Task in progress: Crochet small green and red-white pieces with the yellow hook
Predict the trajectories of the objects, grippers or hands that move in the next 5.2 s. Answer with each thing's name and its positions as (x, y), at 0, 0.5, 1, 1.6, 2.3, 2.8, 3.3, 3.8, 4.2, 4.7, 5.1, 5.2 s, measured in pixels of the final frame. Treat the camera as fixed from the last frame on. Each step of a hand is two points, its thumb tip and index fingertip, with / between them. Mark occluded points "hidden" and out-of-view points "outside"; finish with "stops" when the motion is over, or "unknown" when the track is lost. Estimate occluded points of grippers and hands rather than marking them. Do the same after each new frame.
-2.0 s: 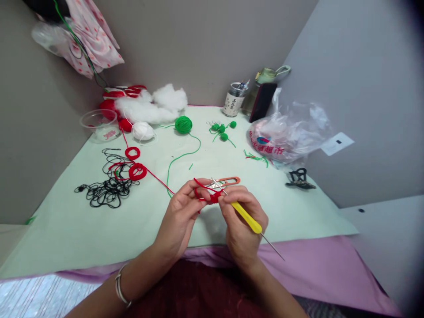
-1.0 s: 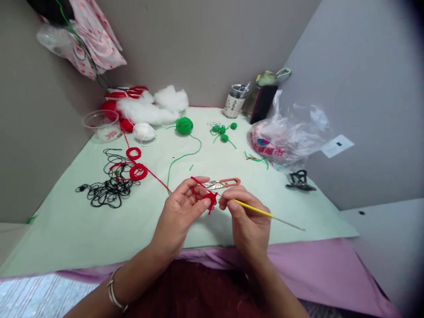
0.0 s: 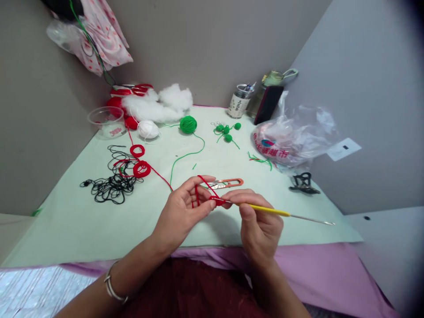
yellow crochet hook: (264, 209) (263, 216) (261, 221) (259, 223) (260, 221) (233, 242) (264, 207) (265, 215) (265, 203) (268, 211) (271, 214) (271, 214)
left hand: (219, 201)/(216, 181) (215, 202)/(215, 183) (216, 198)/(214, 185) (219, 205)/(217, 184) (217, 201)/(214, 184) (221, 204)/(213, 180) (218, 196)/(216, 179) (216, 197)/(213, 174) (219, 202)/(221, 185) (218, 197)/(218, 185) (218, 198)/(217, 193) (218, 198)/(217, 193)
right hand: (241, 200)/(230, 202) (235, 205)/(224, 206) (230, 207)/(220, 207) (230, 208)/(220, 206) (231, 207)/(223, 206) (220, 212)/(211, 205) (242, 200)/(235, 201) (240, 205)/(233, 204) (250, 197)/(242, 199) (245, 203)/(237, 205) stops

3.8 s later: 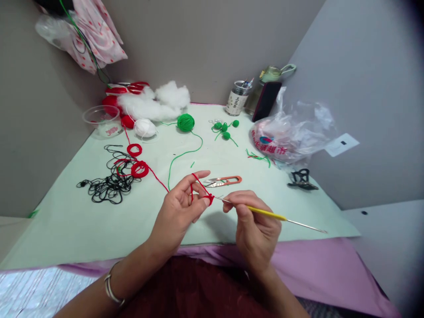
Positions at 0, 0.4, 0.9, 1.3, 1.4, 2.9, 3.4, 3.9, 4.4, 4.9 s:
yellow crochet hook: (262, 212) (263, 200) (265, 208) (268, 210) (268, 210) (247, 211) (231, 194) (220, 160) (214, 151) (206, 156)
small red crochet piece: (209, 200) (210, 203) (209, 203) (209, 203) (209, 203) (214, 211) (199, 193) (193, 155) (196, 149) (193, 149)
orange thread snips: (225, 181) (225, 181) (225, 181) (225, 181) (225, 181) (225, 181) (225, 181) (217, 180) (211, 165) (206, 150)
left hand: (214, 195)/(210, 172) (216, 200)/(218, 183) (215, 195)/(216, 182) (215, 196)/(214, 191) (215, 196)/(214, 191) (221, 197)/(215, 197) (209, 182)/(198, 187) (203, 144)/(193, 151) (201, 141)/(196, 147) (200, 141)/(195, 152)
right hand: (238, 203)/(230, 202) (248, 195)/(239, 196) (242, 201)/(234, 203) (240, 201)/(233, 202) (240, 201)/(233, 202) (218, 200)/(213, 200) (200, 198)/(203, 209) (209, 158)/(208, 164) (202, 160)/(201, 163) (205, 151)/(211, 159)

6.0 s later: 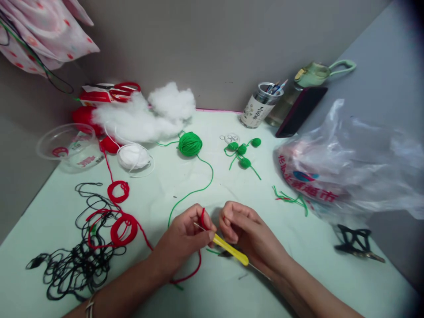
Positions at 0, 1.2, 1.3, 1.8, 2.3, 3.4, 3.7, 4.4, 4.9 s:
yellow crochet hook: (231, 249) (223, 219) (223, 224) (225, 254) (225, 255) (224, 251) (220, 243) (220, 237) (230, 255)
left hand: (220, 234)/(207, 231) (213, 220)/(211, 224) (216, 226)/(206, 227) (218, 227)/(210, 227) (219, 227)/(211, 227) (217, 227)/(211, 228) (218, 223)/(210, 229) (216, 227)/(205, 230) (214, 225)/(208, 216)
right hand: (222, 211)/(229, 229) (213, 243)/(203, 244) (219, 239)/(205, 236) (217, 222)/(213, 229) (212, 221)/(219, 227) (218, 225)/(213, 235) (217, 226)/(213, 232) (220, 225)/(220, 232) (217, 226)/(219, 230)

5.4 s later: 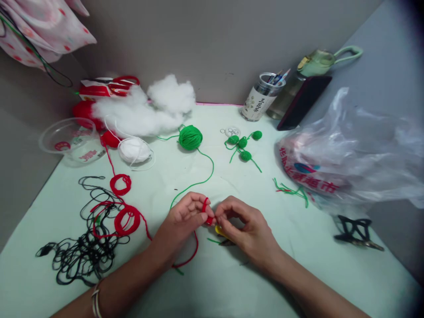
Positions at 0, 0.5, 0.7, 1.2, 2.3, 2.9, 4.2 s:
yellow crochet hook: (219, 231) (223, 249) (215, 250) (218, 235) (215, 256) hidden hidden
small red crochet piece: (210, 220) (206, 219) (203, 217) (201, 210) (200, 214) outside hidden
orange thread snips: (231, 238) (231, 238) (233, 234) (236, 225) (243, 197) (246, 209) (246, 209)
left hand: (212, 210)/(208, 205) (217, 218)/(207, 201) (214, 214)/(204, 200) (208, 204)/(200, 198) (209, 210)/(200, 203) unknown
right hand: (220, 217)/(216, 221) (223, 221)/(218, 228) (230, 220)/(220, 225) (244, 229)/(239, 232) (229, 219)/(223, 198) outside unknown

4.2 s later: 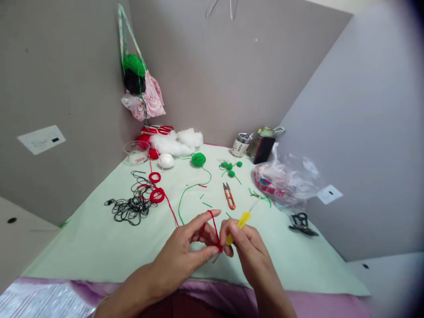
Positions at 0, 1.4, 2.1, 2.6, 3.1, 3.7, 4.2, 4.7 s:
yellow crochet hook: (239, 227) (246, 235) (261, 244) (280, 256) (278, 256) (280, 263) (275, 259) (265, 233)
small red crochet piece: (219, 249) (224, 230) (240, 239) (259, 256) (258, 258) (259, 271) (253, 265) (252, 242)
white yarn strand: hidden hidden hidden (160, 171) (181, 195) (189, 184) (188, 184) (197, 187)
left hand: (220, 250)/(223, 212) (226, 227)/(221, 210) (217, 236)/(213, 225) (169, 167)/(167, 163) (222, 216)/(216, 219) (241, 163)/(234, 171) (227, 208)/(223, 206) (237, 203)/(234, 210)
right hand: (228, 222)/(221, 248) (227, 227)/(229, 227) (243, 239)/(247, 244) (263, 252)/(266, 258) (263, 255)/(264, 260) (266, 273)/(263, 271) (260, 268)/(259, 266) (252, 230)/(247, 235)

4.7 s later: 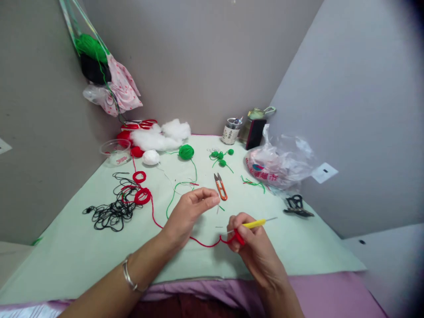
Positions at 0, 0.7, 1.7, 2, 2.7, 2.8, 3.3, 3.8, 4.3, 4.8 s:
yellow crochet hook: (252, 225) (243, 229) (254, 249) (259, 272) (259, 252) (254, 248) (253, 236) (247, 263) (265, 228) (255, 235)
small red crochet piece: (238, 237) (225, 247) (221, 237) (225, 240) (224, 235) (222, 233) (216, 226) (213, 225) (210, 224) (223, 232)
white yarn strand: (180, 183) (183, 193) (178, 201) (179, 202) (181, 200) stops
left hand: (221, 196)/(218, 204) (209, 210)/(215, 209) (229, 228)/(226, 208) (227, 234)/(229, 210) (227, 229)/(229, 210) (225, 225)/(227, 208) (219, 221)/(219, 203) (226, 226)/(224, 204) (215, 217)/(219, 210) (227, 228)/(221, 202)
right hand: (237, 225)/(234, 229) (217, 231)/(219, 238) (223, 228)/(223, 232) (233, 234)/(227, 234) (231, 238)/(231, 237) (239, 240)/(229, 234) (238, 224)/(229, 224) (226, 237)/(221, 228) (249, 223)/(238, 224) (231, 227)/(222, 226)

